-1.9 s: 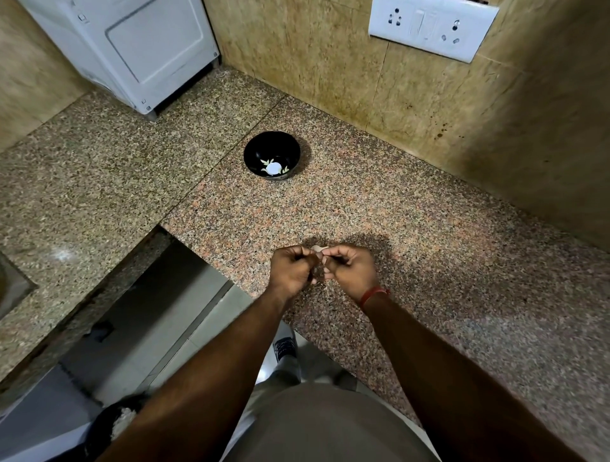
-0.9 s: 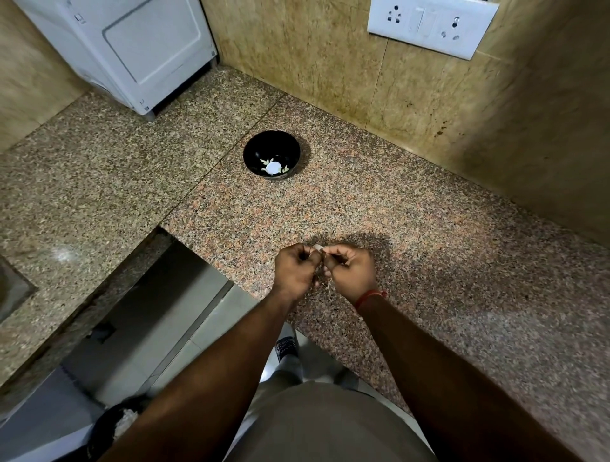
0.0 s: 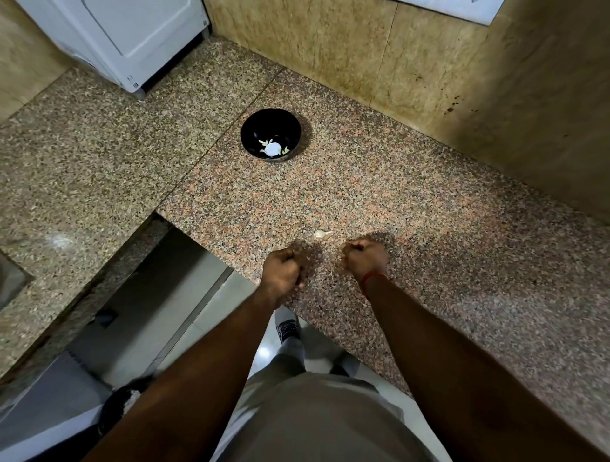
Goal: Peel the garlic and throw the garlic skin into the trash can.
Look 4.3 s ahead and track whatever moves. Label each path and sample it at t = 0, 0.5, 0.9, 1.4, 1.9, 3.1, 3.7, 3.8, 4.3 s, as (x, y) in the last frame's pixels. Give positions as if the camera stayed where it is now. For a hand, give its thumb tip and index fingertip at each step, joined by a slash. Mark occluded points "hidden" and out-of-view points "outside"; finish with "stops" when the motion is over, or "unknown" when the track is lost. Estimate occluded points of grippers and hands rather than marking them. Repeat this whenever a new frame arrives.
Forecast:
papery garlic skin: (301, 260) (300, 267) (291, 273) (288, 272) (277, 272) outside outside (85, 461) hidden
left hand: (304, 262)/(306, 268) (304, 266)/(299, 278) (293, 275)/(286, 286) (291, 272)/(284, 286) (280, 272)/(278, 281) outside outside outside/(84, 461) (120, 440)/(118, 435)
right hand: (346, 250)/(345, 249) (342, 263)/(338, 260) (337, 277)/(330, 280) (332, 271)/(325, 273) (314, 273)/(312, 277) outside outside (82, 451)/(76, 453) (119, 426)/(118, 425)

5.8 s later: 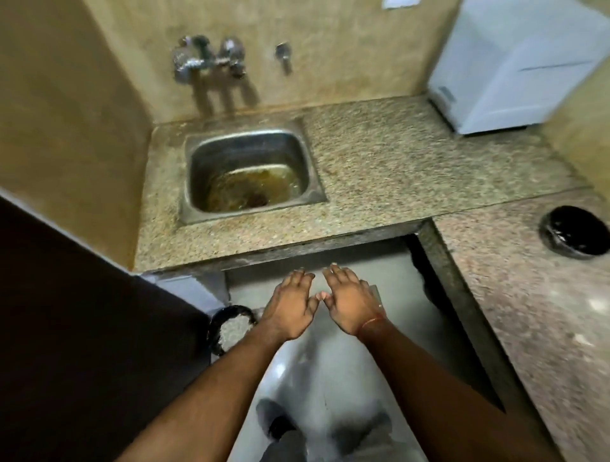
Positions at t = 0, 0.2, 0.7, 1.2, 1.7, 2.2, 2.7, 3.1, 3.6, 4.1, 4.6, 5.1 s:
garlic piece with stem: (581, 339) (581, 339) (581, 339) (581, 339) (581, 339) (581, 339) (581, 339) (584, 344) (587, 351) outside outside outside
small garlic clove: hidden hidden hidden hidden hidden (596, 274) (577, 245) (586, 250) stops
left hand: (318, 293)/(312, 273) (409, 296)/(402, 270) (583, 374)/(572, 335) (561, 365)/(573, 334) (558, 336)/(567, 318) (532, 293)/(546, 264) (520, 292)/(536, 263) (530, 301)/(542, 283) (581, 347)/(576, 341) outside outside outside
right hand: (327, 291)/(327, 266) (414, 296)/(417, 267) (609, 382)/(602, 351) (607, 369)/(605, 371) (606, 364)/(600, 365) outside/(606, 277) (599, 242)/(591, 247) (593, 319)/(584, 313) (588, 345)/(595, 343) outside outside outside

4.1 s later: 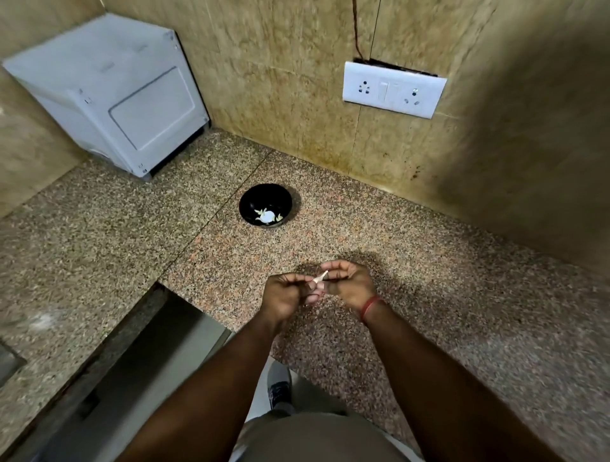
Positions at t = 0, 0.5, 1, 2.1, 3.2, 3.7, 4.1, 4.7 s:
garlic piece with stem: (319, 279) (318, 236) (313, 240) (305, 234) (295, 242) (299, 246) (301, 251) (301, 251)
left hand: (314, 287)/(313, 284) (310, 244)/(315, 243) (300, 240)/(307, 245) (301, 244)/(299, 235) (288, 245)/(293, 245) (292, 247)/(300, 245) (293, 252)/(303, 251) (295, 253)/(305, 254)
right hand: (321, 290)/(322, 272) (318, 248)/(323, 228) (314, 250)/(319, 229) (310, 244)/(311, 230) (304, 247)/(302, 239) (302, 251)/(303, 245) (307, 253)/(306, 248) (310, 251)/(307, 250)

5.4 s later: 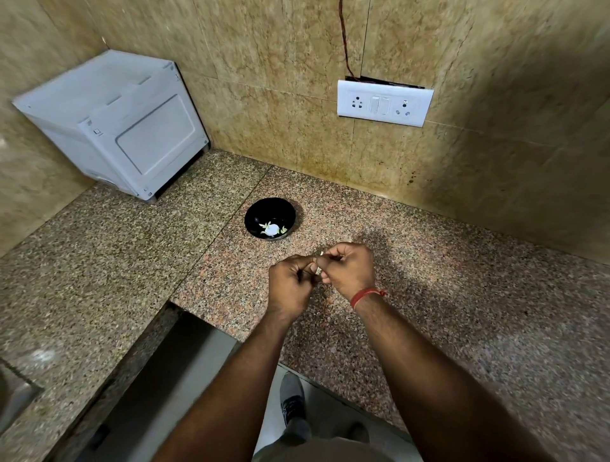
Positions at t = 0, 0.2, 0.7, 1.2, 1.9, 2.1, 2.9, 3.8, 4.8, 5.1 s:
garlic piece with stem: (319, 266) (322, 268) (323, 264) (318, 268) (315, 275) stops
garlic clove with skin: hidden hidden hidden hidden (324, 273) (325, 283) (333, 306) (352, 357) (348, 359) (347, 359)
left hand: (319, 266)/(322, 263) (318, 269)/(323, 266) (317, 267)/(324, 269) (315, 273)/(320, 270) (312, 276)/(315, 276) (311, 286)/(315, 287) (325, 310)/(325, 309) (346, 360)/(345, 361) (342, 363)/(334, 373) (343, 361)/(335, 373)
right hand: (320, 263)/(323, 261) (322, 263)/(323, 261) (328, 263)/(328, 258) (325, 272)/(326, 266) (325, 281)/(324, 270) (326, 290)/(327, 284) (334, 311)/(338, 310) (356, 356)/(355, 357) (352, 361)/(359, 358) (352, 361)/(359, 358)

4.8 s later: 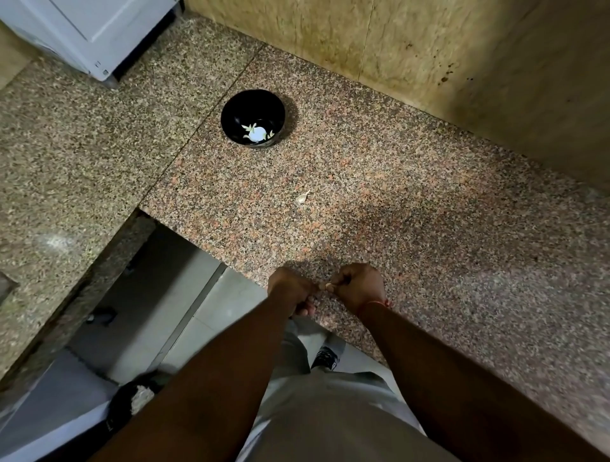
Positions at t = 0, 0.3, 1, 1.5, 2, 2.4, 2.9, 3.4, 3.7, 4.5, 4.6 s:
garlic clove with skin: (326, 287) (325, 286) (334, 284) (336, 282) (333, 284) (331, 285) (336, 278) (336, 279) (338, 276) (331, 291) (330, 292)
left hand: (319, 290)/(310, 299) (321, 288)/(310, 299) (323, 291)/(329, 290) (330, 289)/(333, 290) (329, 287)/(329, 288) (326, 285)/(327, 287) (334, 280)/(333, 283) (329, 281)/(332, 282) (321, 280)/(331, 290) (324, 292)/(322, 298) (323, 293)/(319, 299)
right hand: (330, 289)/(337, 288) (331, 289)/(337, 288) (341, 292)/(340, 290) (345, 290)/(344, 279) (342, 289)/(342, 276) (341, 290)/(342, 275) (340, 286)/(342, 279) (346, 284)/(344, 282) (343, 285)/(343, 280) (337, 292)/(335, 292) (338, 292)/(336, 292)

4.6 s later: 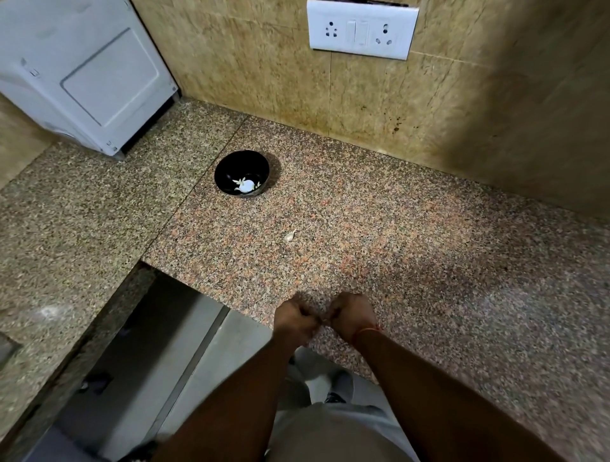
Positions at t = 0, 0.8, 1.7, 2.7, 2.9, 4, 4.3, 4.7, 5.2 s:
garlic clove with skin: (323, 319) (324, 319) (325, 316) (334, 311) (335, 311) (334, 289) stops
left hand: (316, 321)/(313, 327) (318, 319)/(305, 323) (318, 319)/(321, 320) (327, 312)/(325, 323) (329, 311)/(324, 321) (309, 298)/(313, 305) (316, 293)/(319, 302) (329, 300)/(330, 299) (332, 300)/(328, 300)
right hand: (330, 319)/(329, 319) (328, 319)/(331, 319) (329, 324)/(329, 316) (340, 315)/(337, 311) (339, 316)/(336, 312) (335, 294)/(334, 288) (337, 296)/(335, 287) (335, 299)/(333, 293) (336, 298)/(330, 293)

